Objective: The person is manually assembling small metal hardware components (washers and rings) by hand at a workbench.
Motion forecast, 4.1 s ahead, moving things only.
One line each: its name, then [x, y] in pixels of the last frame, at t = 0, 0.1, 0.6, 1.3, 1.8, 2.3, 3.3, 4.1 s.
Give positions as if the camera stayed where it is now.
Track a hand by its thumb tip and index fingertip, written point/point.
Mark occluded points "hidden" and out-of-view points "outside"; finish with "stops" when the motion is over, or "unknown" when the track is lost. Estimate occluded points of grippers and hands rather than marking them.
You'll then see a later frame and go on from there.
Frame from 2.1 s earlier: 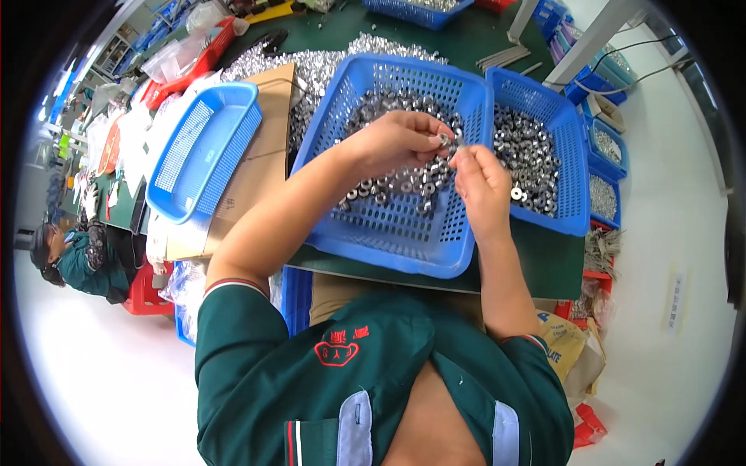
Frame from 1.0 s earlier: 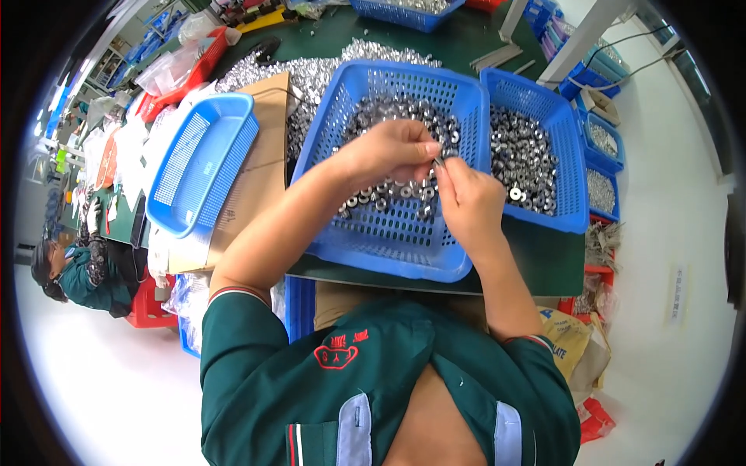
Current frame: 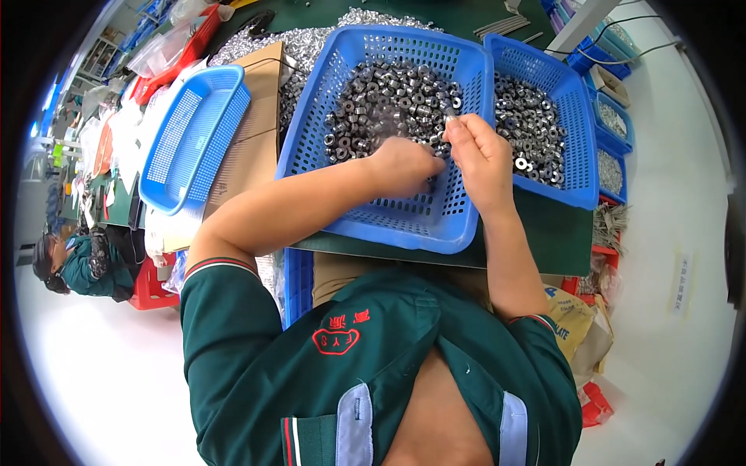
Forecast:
small metal pin: [450, 115] [448, 117] [440, 123] [433, 131] [450, 121] [443, 120] [429, 126] hidden
left hand: [425, 189]/[426, 175] [431, 182]/[427, 171] [425, 103]/[437, 103] [435, 112]/[427, 120] [439, 150]/[435, 152] [426, 179]/[427, 173] [428, 108]/[418, 118] [508, 95]/[512, 90]
right hand: [450, 124]/[448, 137] [449, 123]/[446, 136] [442, 131]/[444, 142] [436, 137]/[447, 149] [451, 127]/[447, 138] [445, 126]/[446, 137] [429, 136]/[439, 147] [409, 153]/[416, 156]

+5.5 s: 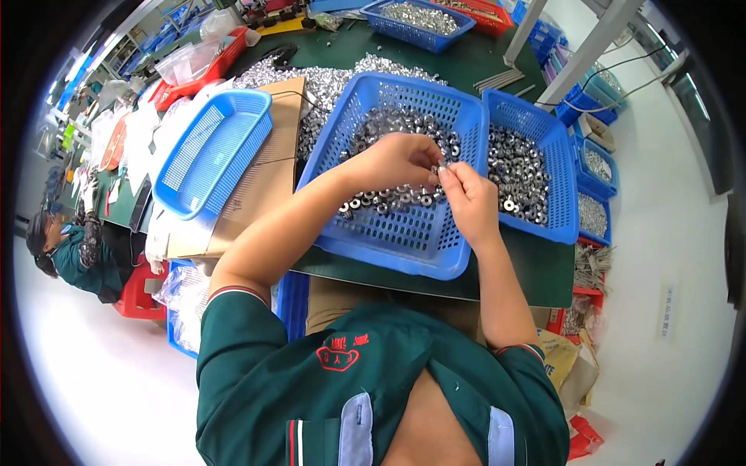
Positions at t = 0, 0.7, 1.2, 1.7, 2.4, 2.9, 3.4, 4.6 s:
left hand: [434, 180]/[438, 166] [434, 160]/[427, 170] [425, 163]/[425, 161] [395, 210]/[393, 197] [424, 170]/[430, 163] [432, 162]/[422, 172] [399, 191]/[404, 187] [423, 169]/[428, 171]
right hand: [444, 170]/[446, 180] [434, 179]/[446, 187] [440, 174]/[439, 183] [436, 174]/[441, 184] [433, 179]/[439, 189] [430, 181]/[443, 191] [433, 176]/[439, 188] [431, 185]/[440, 192]

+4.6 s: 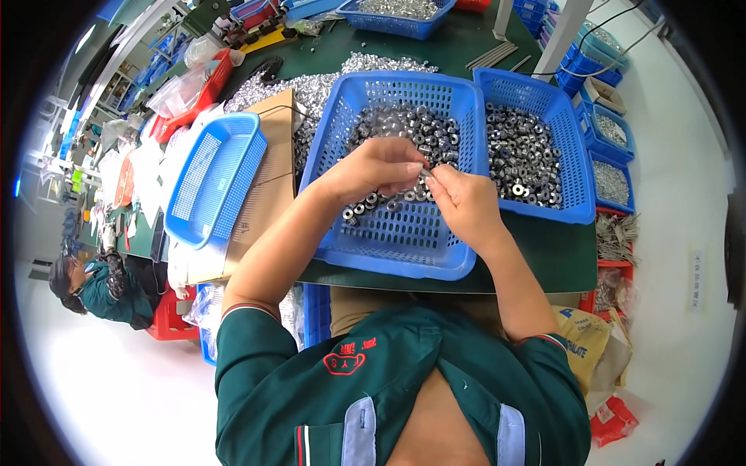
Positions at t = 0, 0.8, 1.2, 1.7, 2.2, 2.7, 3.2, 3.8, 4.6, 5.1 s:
small metal pin: [428, 174] [430, 171] [426, 173] [428, 175] [427, 174] [427, 174] hidden hidden [452, 161] [450, 163]
left hand: [418, 167]/[425, 167] [411, 181]/[413, 180] [388, 202]/[395, 198] [412, 163]/[418, 162] [418, 171]/[425, 165] [419, 163]/[420, 167] [502, 116]/[507, 111] [501, 87]/[505, 79] [411, 187]/[418, 182] [415, 198]/[418, 190]
right hand: [429, 182]/[440, 188] [432, 173]/[438, 183] [429, 176]/[440, 186] [431, 177]/[439, 185] [429, 181]/[442, 190] [427, 179]/[439, 187] [414, 185]/[429, 192] [447, 167]/[449, 174] [449, 168]/[452, 175] unknown

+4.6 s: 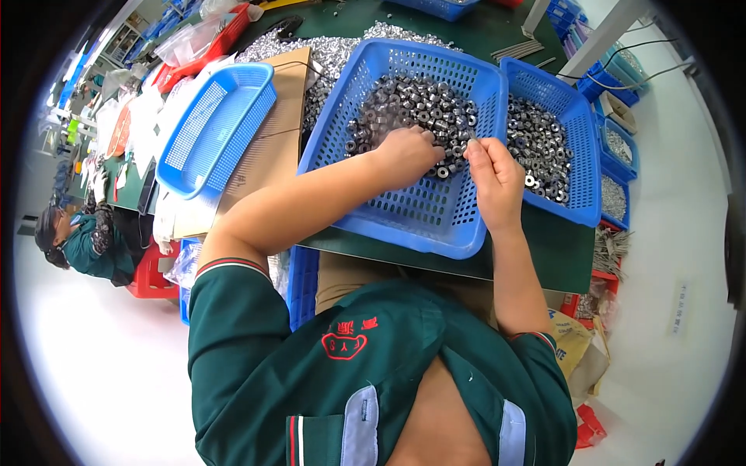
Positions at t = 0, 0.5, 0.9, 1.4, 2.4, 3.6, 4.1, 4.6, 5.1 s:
small metal pin: [472, 141] [470, 142] [469, 143] [456, 146] stops
left hand: [422, 162]/[430, 158] [423, 173]/[428, 166] [426, 169]/[431, 164] [446, 132]/[456, 129] [441, 127]/[451, 125] [441, 141]/[448, 134] [444, 128]/[456, 127] [452, 120]/[461, 131] [454, 124]/[455, 136]

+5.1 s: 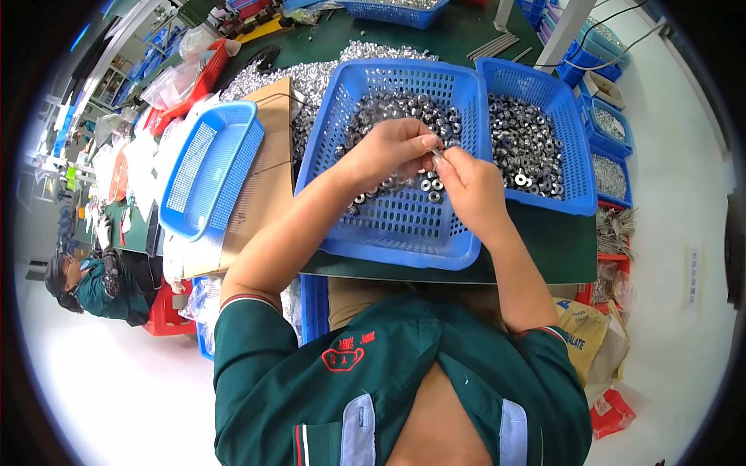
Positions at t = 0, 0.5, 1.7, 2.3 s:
left hand: [436, 136]/[440, 147] [417, 151]/[417, 149] [433, 144]/[439, 148] [432, 141]/[437, 141]

